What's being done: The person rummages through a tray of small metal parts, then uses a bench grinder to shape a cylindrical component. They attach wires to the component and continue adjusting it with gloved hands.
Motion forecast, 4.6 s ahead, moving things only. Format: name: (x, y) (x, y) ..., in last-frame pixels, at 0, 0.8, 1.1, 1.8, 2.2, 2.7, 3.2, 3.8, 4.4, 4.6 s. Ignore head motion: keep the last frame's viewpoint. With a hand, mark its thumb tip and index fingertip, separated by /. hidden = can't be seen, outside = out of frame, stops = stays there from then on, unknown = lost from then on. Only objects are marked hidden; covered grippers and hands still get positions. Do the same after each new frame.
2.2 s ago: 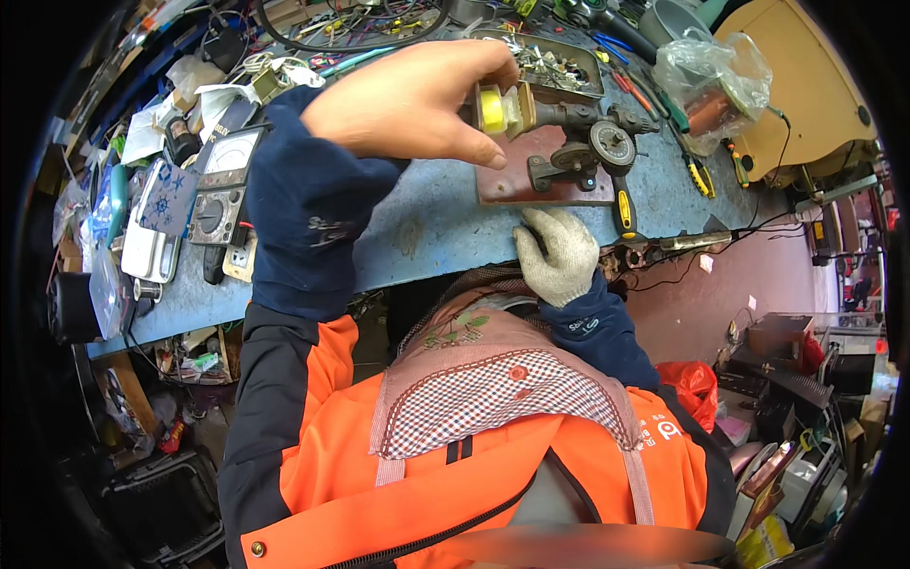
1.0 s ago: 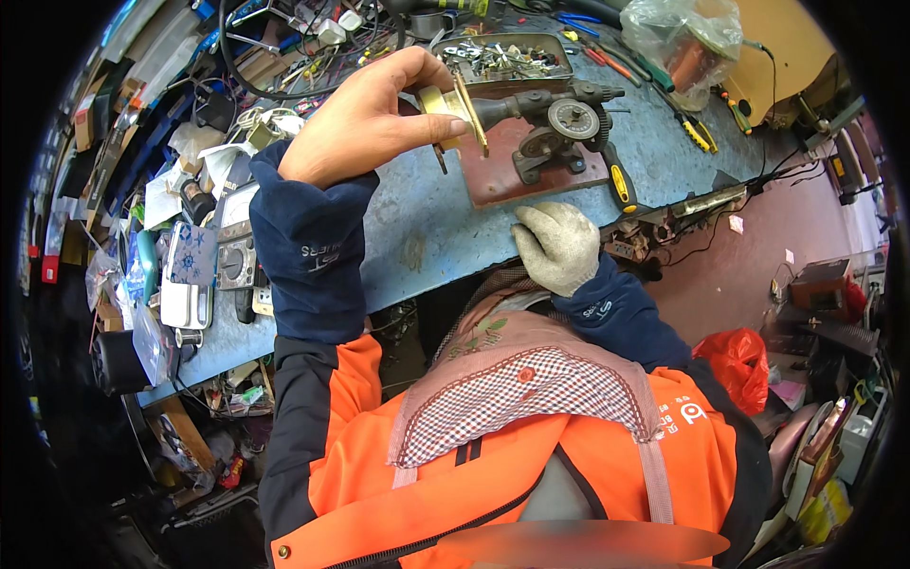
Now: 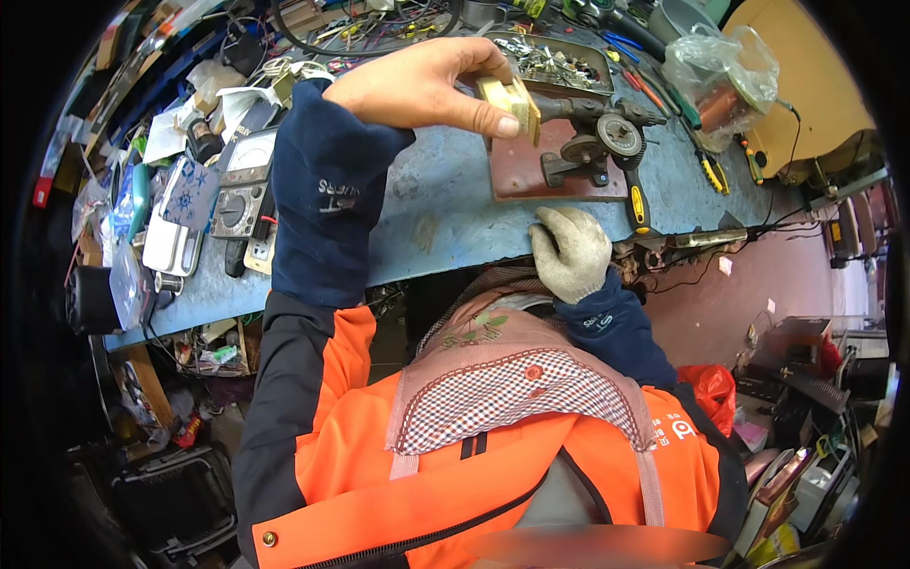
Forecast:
left hand: (506, 137)/(509, 81) (501, 144)/(511, 81) (502, 121)/(514, 88) (558, 106)/(532, 116) (538, 107)/(522, 96) (512, 130)/(519, 95) (510, 135)/(513, 89) (467, 118)/(451, 131) (447, 119)/(450, 110) (456, 123)/(456, 100)
right hand: (538, 227)/(541, 215) (516, 96)/(523, 79) (558, 80)/(557, 63) (537, 126)/(537, 90) (532, 122)/(534, 95) (538, 139)/(544, 92) (529, 142)/(532, 89) (512, 123)/(507, 76) stops

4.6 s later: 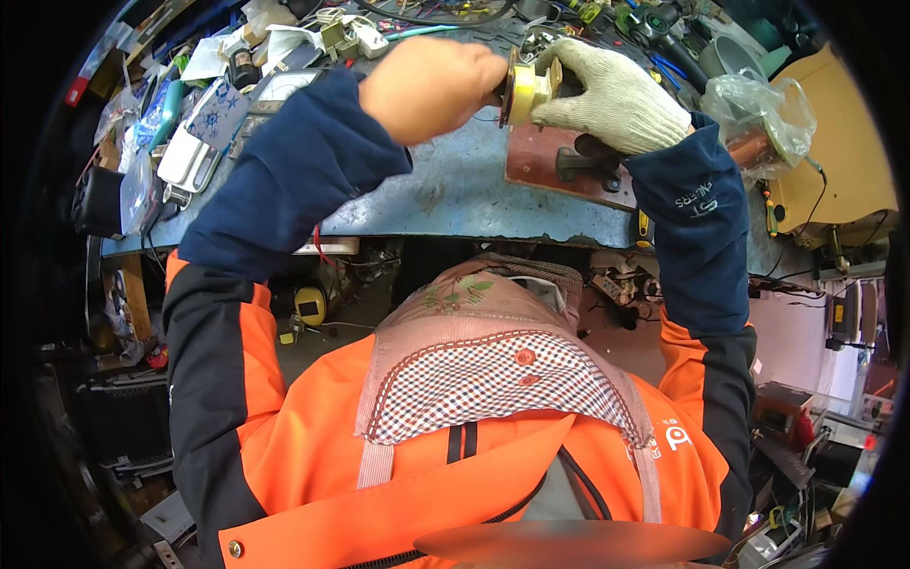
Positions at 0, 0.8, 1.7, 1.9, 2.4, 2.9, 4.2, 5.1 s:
dark metal spindle with clamping nut: (499, 88) (502, 89) (501, 80) (496, 78) (501, 79) hidden (463, 80) (463, 80)
left hand: (483, 97)/(487, 75) (478, 90)/(488, 74) (494, 92)/(494, 82) (490, 95)/(495, 71) (493, 95)/(501, 69) (503, 84)/(494, 93) (450, 88)/(464, 70) (463, 71)/(471, 83)
right hand: (541, 108)/(544, 65) (538, 113)/(548, 66) (541, 111)/(546, 64) (541, 114)/(542, 62) (550, 115)/(547, 59) (542, 114)/(548, 63) (526, 204)/(528, 187) (522, 206)/(528, 188)

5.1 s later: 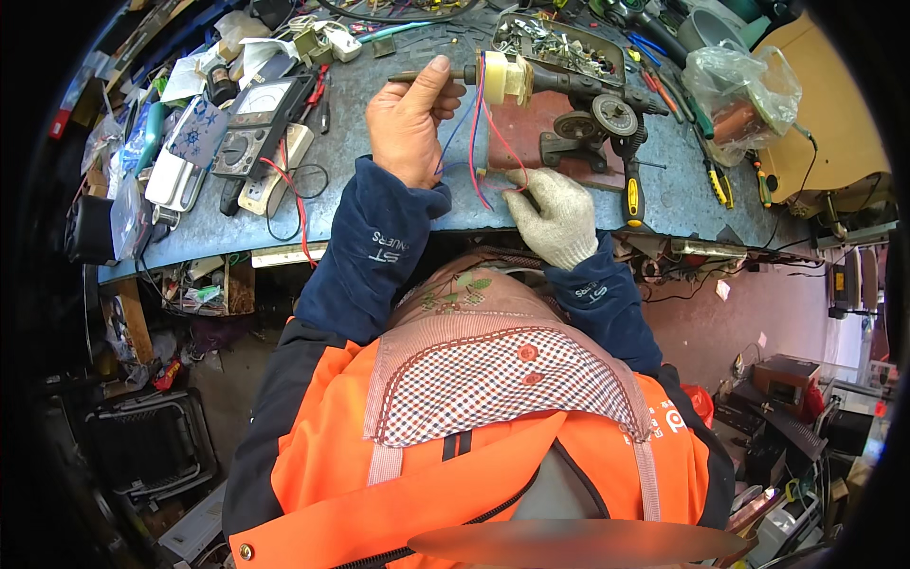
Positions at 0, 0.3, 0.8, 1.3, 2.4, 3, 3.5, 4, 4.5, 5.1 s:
red and blue lead wires with white connector: (476, 142) (476, 142) (476, 142) (476, 142) (476, 142) (476, 142) (476, 142) (476, 142) (457, 143) (388, 28)
left hand: (436, 64)/(446, 76) (436, 60)/(448, 76) (433, 59)/(448, 75) (431, 58)/(454, 76) (459, 58)/(481, 62) (472, 55)/(481, 61) (471, 56)/(482, 64) (471, 57)/(483, 65) (352, 85)/(381, 92) (393, 35)/(397, 36)
right hand: (509, 195)/(514, 177) (509, 195)/(513, 177) (510, 195)/(514, 177) (511, 194)/(515, 179) (536, 173)/(541, 157) (520, 62)/(535, 56) (523, 71)/(538, 65) (548, 82)/(557, 68) (459, 147)/(451, 99) (486, 91)/(500, 30)

